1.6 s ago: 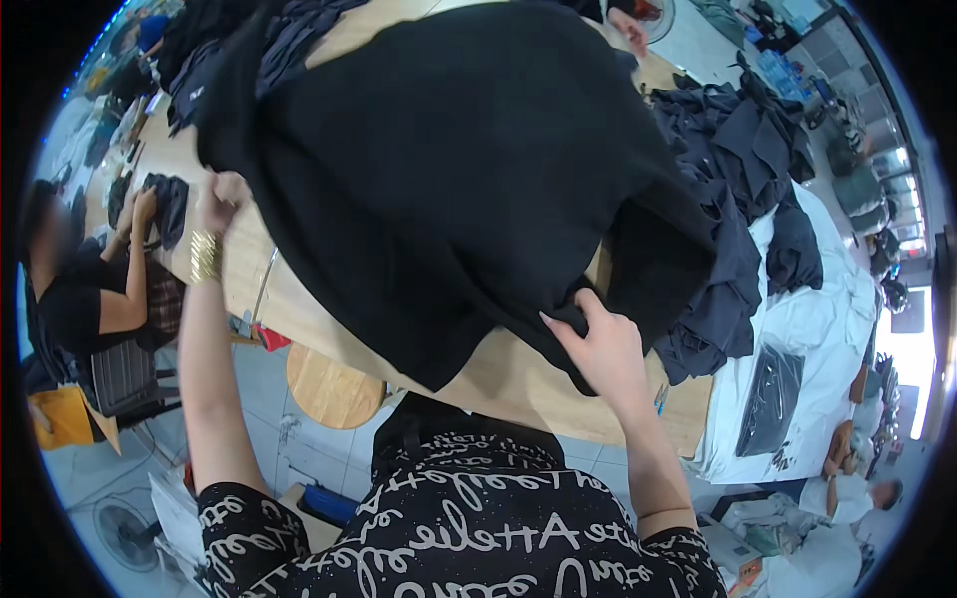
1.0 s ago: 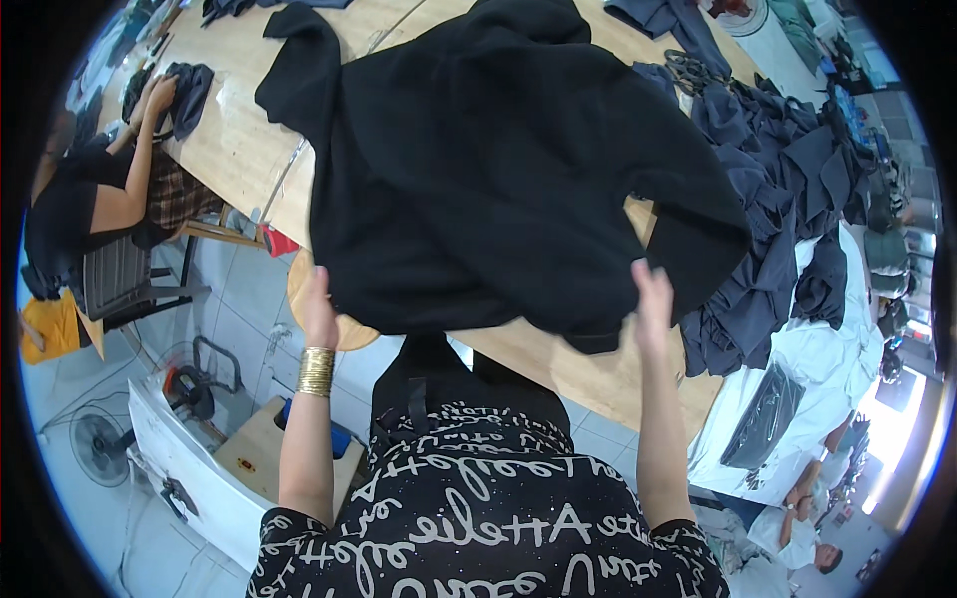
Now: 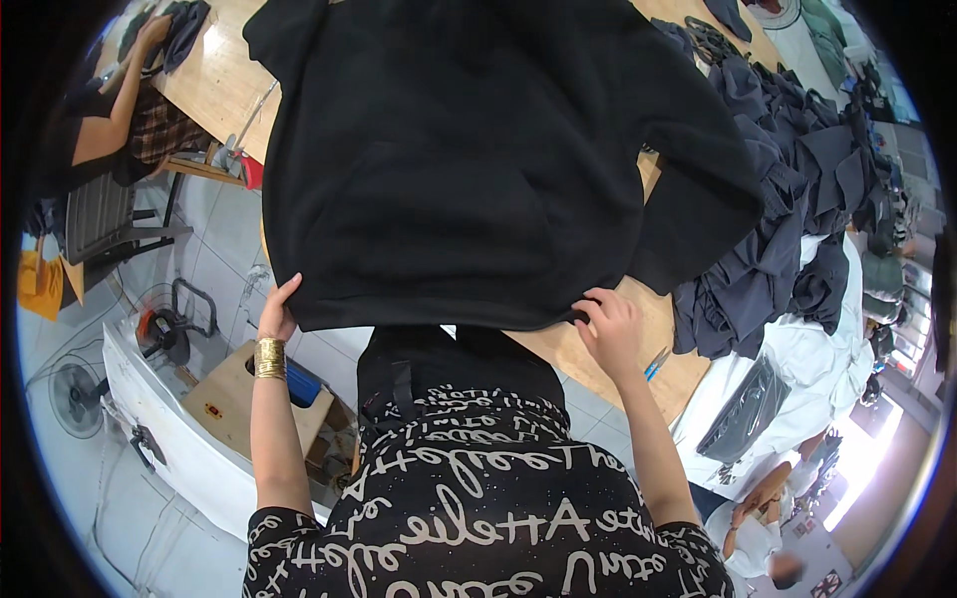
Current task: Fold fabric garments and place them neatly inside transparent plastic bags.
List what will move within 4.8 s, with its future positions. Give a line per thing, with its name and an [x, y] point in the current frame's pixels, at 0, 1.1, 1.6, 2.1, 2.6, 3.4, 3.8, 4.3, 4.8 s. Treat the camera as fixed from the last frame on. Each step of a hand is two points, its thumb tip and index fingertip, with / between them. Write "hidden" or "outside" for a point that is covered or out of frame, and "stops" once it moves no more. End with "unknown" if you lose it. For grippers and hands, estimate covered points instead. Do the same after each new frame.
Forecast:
black hoodie: [456, 149] [486, 148] [509, 143] [517, 148] [489, 154] [480, 134] [506, 56] [523, 104] [513, 99]
left hand: [297, 275]/[303, 265] [536, 299]/[553, 287] [532, 290]/[550, 276] [438, 213]/[438, 194] outside [481, 31]/[478, 26] unknown
right hand: [583, 322]/[585, 298] [550, 306]/[562, 295] [612, 385]/[608, 386] [580, 319]/[600, 279] [583, 64]/[589, 31] [628, 141]/[664, 122] [627, 340]/[638, 313] [606, 151]/[628, 127] [677, 156]/[681, 168]

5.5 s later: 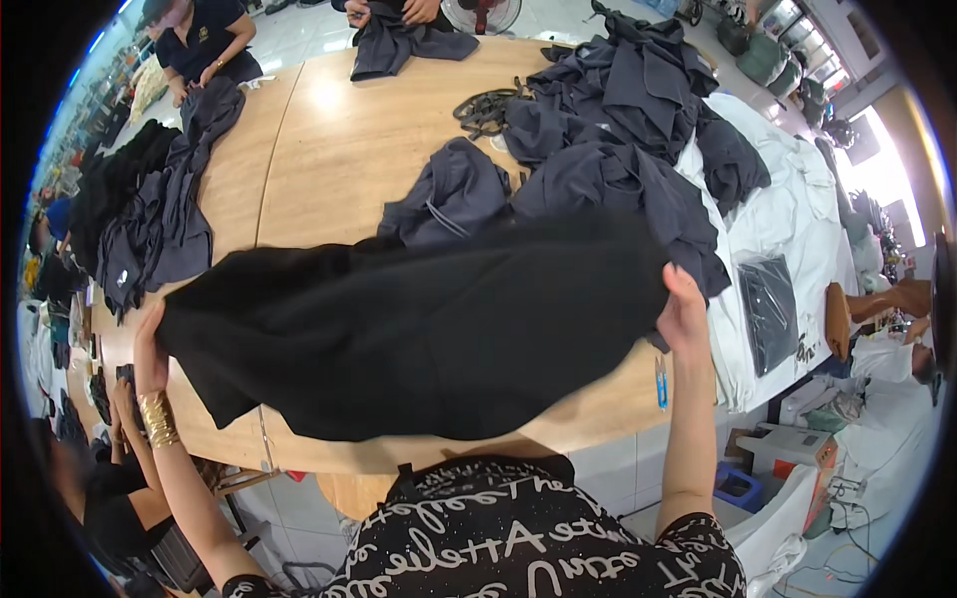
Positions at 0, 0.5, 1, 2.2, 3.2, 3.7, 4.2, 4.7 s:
black hoodie: [426, 336] [409, 452] [297, 115] [367, 378] [382, 334] [377, 340] [372, 355] [375, 370]
left hand: [158, 309]/[171, 303] [100, 384]/[94, 355] unknown
right hand: [654, 267]/[637, 259] [733, 298]/[712, 292] unknown

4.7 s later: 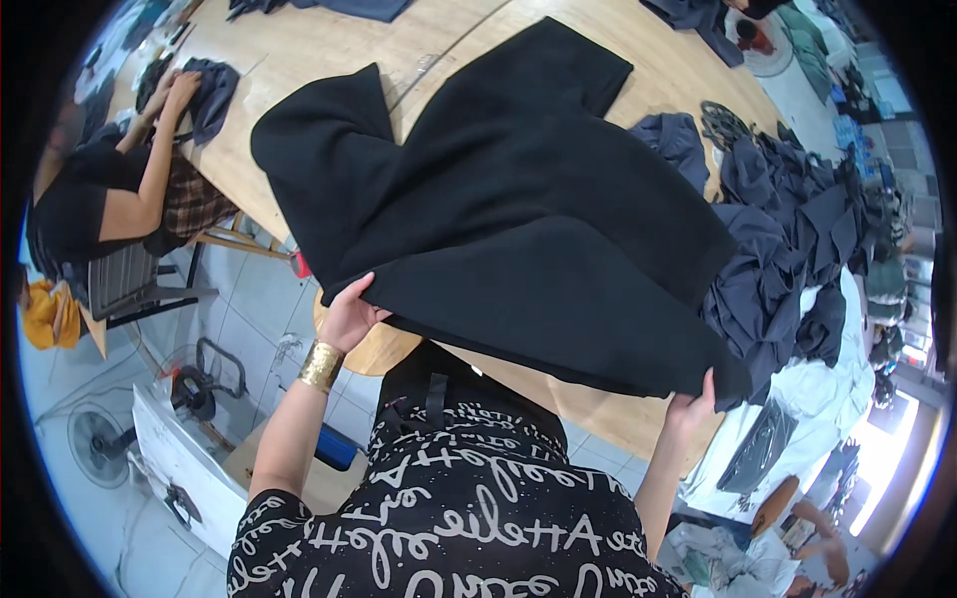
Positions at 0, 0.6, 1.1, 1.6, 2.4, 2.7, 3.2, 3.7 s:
black hoodie: [501, 232] [476, 232] [484, 223] [498, 225] [505, 216] [510, 212] [498, 252] [512, 243]
left hand: [369, 277]/[390, 272] [336, 246]/[369, 265] [354, 238]/[346, 248] [332, 238]/[332, 233] [406, 265]/[400, 228] [500, 290]/[522, 254] [378, 246]/[379, 220] [406, 241]/[422, 218]
right hand: [709, 368]/[704, 355] [453, 323]/[474, 260] [464, 299]/[479, 257] [488, 277]/[503, 243] [495, 318]/[491, 285] [622, 98]/[628, 105] [630, 165]/[602, 111] [657, 279]/[664, 255]

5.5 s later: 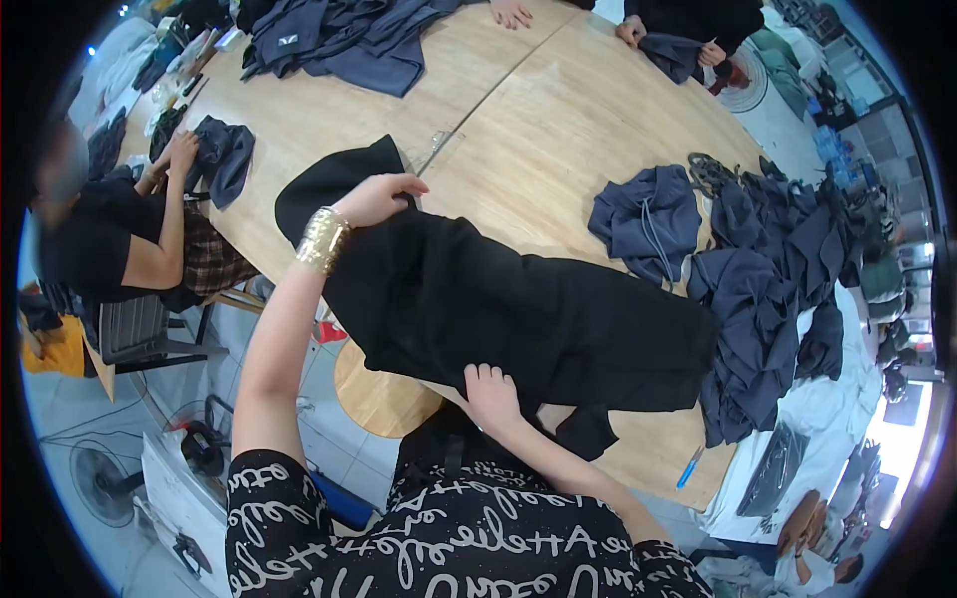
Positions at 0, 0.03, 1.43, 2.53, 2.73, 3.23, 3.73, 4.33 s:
black hoodie: [501, 314] [502, 313] [481, 306] [487, 308] [498, 309] [508, 305] [556, 323] [558, 314]
left hand: [425, 208]/[440, 193] [420, 206]/[436, 185] [378, 204]/[392, 198] [338, 176]/[339, 197] [262, 279]/[265, 250] [428, 251]/[428, 217] [432, 282]/[439, 278] [399, 255]/[393, 243]
right hand: [468, 388]/[485, 376] [464, 389]/[482, 376] [620, 307]/[628, 292] [662, 342]/[673, 324] [695, 347]/[708, 333] [584, 391]/[596, 370] [711, 360]/[709, 330] [719, 359]/[710, 350]

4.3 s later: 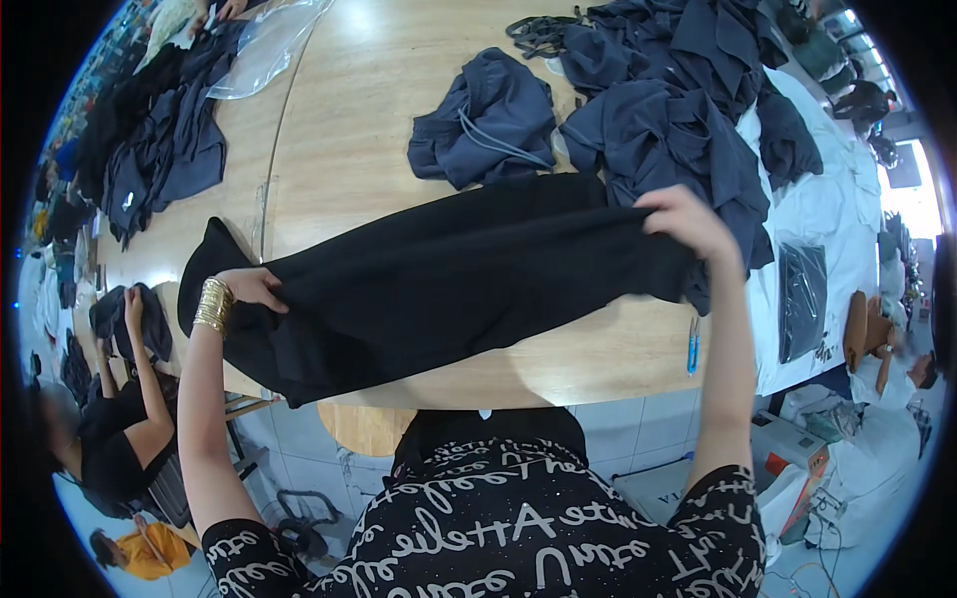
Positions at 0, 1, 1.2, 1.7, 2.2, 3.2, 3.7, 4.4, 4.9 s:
black hoodie: [426, 284] [404, 294] [411, 287] [447, 279] [452, 276] [361, 315] [360, 312] [378, 315] [338, 335]
left hand: [282, 313]/[279, 303] [384, 281]/[380, 246] [376, 285]/[371, 251] [474, 272]/[481, 238] [469, 271]/[477, 238] [225, 343]/[259, 317] [275, 307]/[274, 298] [213, 335]/[205, 348] [194, 393]/[187, 405]
right hand: [648, 228]/[632, 223] [414, 330]/[413, 323] [511, 374]/[522, 378] [618, 288]/[619, 286] [592, 290]/[597, 284] [444, 238]/[454, 229] [331, 336]/[319, 303] [368, 326]/[344, 289] [291, 397]/[254, 349]

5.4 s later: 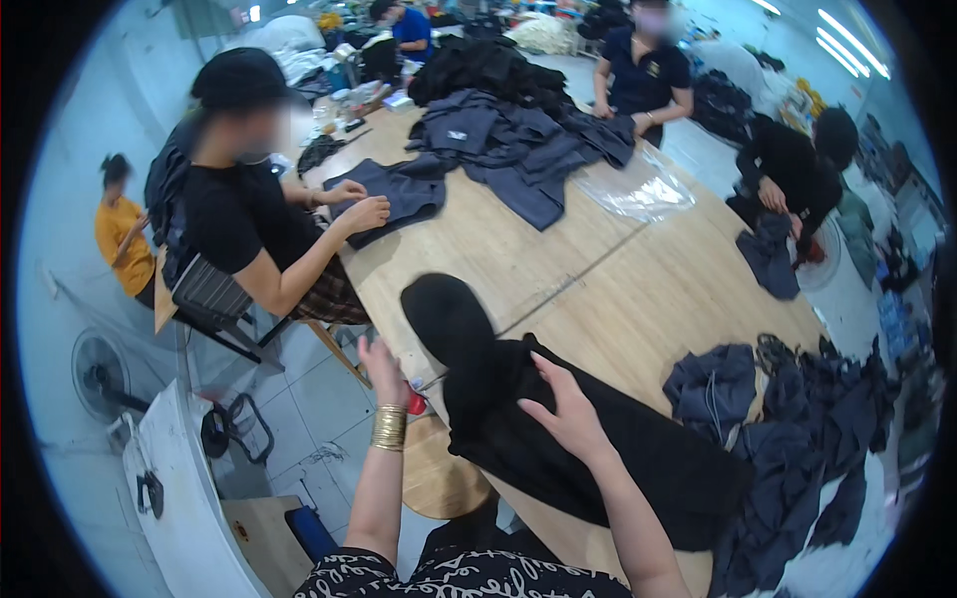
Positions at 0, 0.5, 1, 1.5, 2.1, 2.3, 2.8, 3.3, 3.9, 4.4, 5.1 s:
black hoodie: [576, 441] [593, 443] [593, 449] [608, 454] [624, 471] [625, 469] [643, 455] [664, 475] [613, 471] [659, 481] [641, 482]
left hand: [385, 336]/[364, 335] [627, 464]/[649, 438] [604, 469]/[626, 438] [600, 466]/[620, 432] [534, 371]/[537, 352] [423, 338]/[419, 339] [521, 342]/[525, 353] [573, 397]/[579, 377] [519, 430]/[511, 407] [592, 540]/[609, 533] [555, 356]/[540, 365]
right hand: [525, 403]/[538, 366] [721, 490]/[741, 489] [704, 479]/[726, 471] [706, 489]/[701, 485] [764, 505]/[780, 492] [591, 445]/[605, 412] [653, 453]/[667, 410] [714, 465]/[723, 442] [520, 466]/[535, 437] [575, 560]/[564, 560] [683, 478]/[687, 472]

